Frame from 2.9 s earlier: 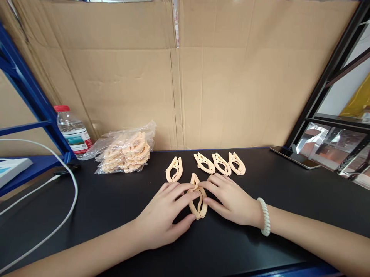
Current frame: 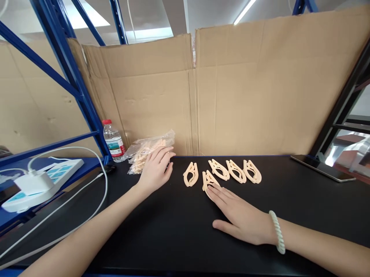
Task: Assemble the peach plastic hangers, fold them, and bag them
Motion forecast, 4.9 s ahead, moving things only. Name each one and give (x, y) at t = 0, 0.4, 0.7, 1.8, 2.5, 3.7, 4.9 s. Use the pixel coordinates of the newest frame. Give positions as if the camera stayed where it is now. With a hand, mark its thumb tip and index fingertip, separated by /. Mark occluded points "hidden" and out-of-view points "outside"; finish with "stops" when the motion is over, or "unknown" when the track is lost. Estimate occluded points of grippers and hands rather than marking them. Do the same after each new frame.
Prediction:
peach folding hanger: (210, 183) (207, 174) stops
peach folding hanger: (191, 175) (191, 175) (191, 175) (191, 175) (182, 176) (218, 190) (217, 179)
clear plastic bag: (147, 145) (148, 145) (149, 146) (234, 219) (231, 220) (232, 224) (232, 224)
left hand: (170, 162)/(175, 157) (166, 154)/(163, 147) (163, 149)/(167, 150) (194, 187)/(200, 177) (180, 186)/(179, 176) (219, 185)/(218, 180) (205, 181)/(213, 176)
right hand: (212, 220)/(206, 190) (214, 190)/(207, 182) (222, 186)/(216, 188) (228, 196)/(219, 186) (222, 201)/(210, 189) (227, 189)/(225, 188) (238, 181)/(232, 176)

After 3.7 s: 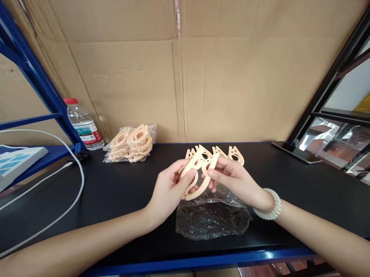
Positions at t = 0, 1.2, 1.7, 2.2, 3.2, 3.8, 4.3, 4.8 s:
peach folding hanger: (198, 175) (198, 165) (220, 188) (219, 226) (215, 181) stops
peach folding hanger: (236, 155) (236, 155) (236, 155) (236, 155) (236, 155) (236, 155) (238, 161) (258, 207)
clear plastic bag: (213, 211) (213, 211) (213, 211) (210, 201) (204, 204) (211, 201) stops
left hand: (199, 171)/(200, 166) (187, 168)/(195, 163) (185, 180)/(184, 174) (190, 227)/(208, 211) (191, 229)/(209, 212) (190, 230)/(208, 213) (192, 231)/(207, 213) (193, 228)/(209, 211)
right hand: (207, 175)/(206, 174) (220, 166)/(213, 160) (259, 200)/(247, 191) outside/(234, 248) (226, 202)/(223, 211) (247, 161)/(236, 155) (252, 162)/(235, 155) (289, 248)/(267, 218)

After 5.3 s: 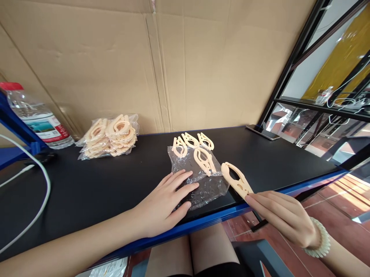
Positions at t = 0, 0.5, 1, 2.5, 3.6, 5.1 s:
peach folding hanger: (237, 181) (235, 179) (236, 180) (210, 198) (181, 164) (186, 174)
clear plastic bag: (198, 177) (199, 178) (199, 177) (200, 179) (199, 176) (209, 190)
left hand: (187, 202)/(199, 187) (187, 202)/(199, 187) (187, 201)/(199, 187) (186, 203)/(200, 177) (185, 205)/(201, 180) (159, 193)/(159, 174)
right hand: (269, 213)/(248, 202) (261, 207)/(247, 199) (259, 214)/(240, 204) (249, 245)/(222, 222) (191, 208)/(183, 193) (221, 144)/(216, 144)

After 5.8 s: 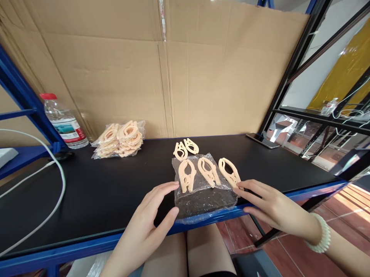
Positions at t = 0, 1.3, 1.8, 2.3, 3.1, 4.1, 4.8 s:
peach folding hanger: (191, 146) (191, 146) (191, 146) (191, 146) (195, 148) (222, 159) (221, 161)
peach folding hanger: (230, 174) hidden (187, 171) stops
left hand: (174, 207)/(179, 186) (181, 226)/(193, 196) (180, 236)/(188, 192) (179, 238)/(192, 200) (178, 237)/(191, 203) (177, 233)/(193, 204) (178, 233)/(192, 205)

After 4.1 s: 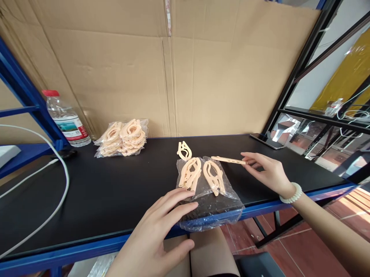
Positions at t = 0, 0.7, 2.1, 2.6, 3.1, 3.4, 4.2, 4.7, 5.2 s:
peach folding hanger: (184, 151) (184, 151) (184, 151) (184, 151) (184, 151) (184, 151) (188, 153) (211, 143) (236, 213)
peach folding hanger: (228, 160) (228, 162) hidden (215, 178) (214, 171) (215, 174) stops
left hand: (184, 236)/(200, 206) (184, 235)/(199, 207) (186, 230)/(195, 193) (187, 232)/(196, 192) (187, 234)/(197, 194) (186, 236)/(202, 203) (187, 239)/(199, 204) (187, 237)/(199, 202) (185, 230)/(198, 197)
right hand: (247, 164)/(241, 158) (248, 173)/(235, 169) unknown

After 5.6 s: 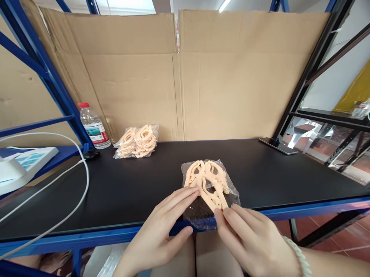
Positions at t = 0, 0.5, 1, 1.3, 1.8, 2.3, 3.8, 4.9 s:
peach folding hanger: (213, 192) (205, 175) (203, 175) (203, 175) (203, 175) (203, 175) (212, 170) (215, 164)
clear plastic bag: (208, 194) (205, 191) (207, 192) (209, 188) (205, 186) (202, 185) (206, 181) (216, 172)
left hand: (188, 224)/(200, 193) (188, 225)/(200, 194) (189, 218)/(199, 206) (187, 211)/(190, 217) (178, 199)/(182, 199) (175, 196)/(184, 198) (223, 228)/(224, 210) (210, 158)/(216, 148)
right hand: (228, 227)/(215, 219) (214, 196)/(208, 191) (226, 205)/(219, 197) (240, 211)/(236, 202) (231, 188)/(236, 192) (227, 189)/(226, 195) (227, 169)/(223, 174) (223, 168)/(228, 152)

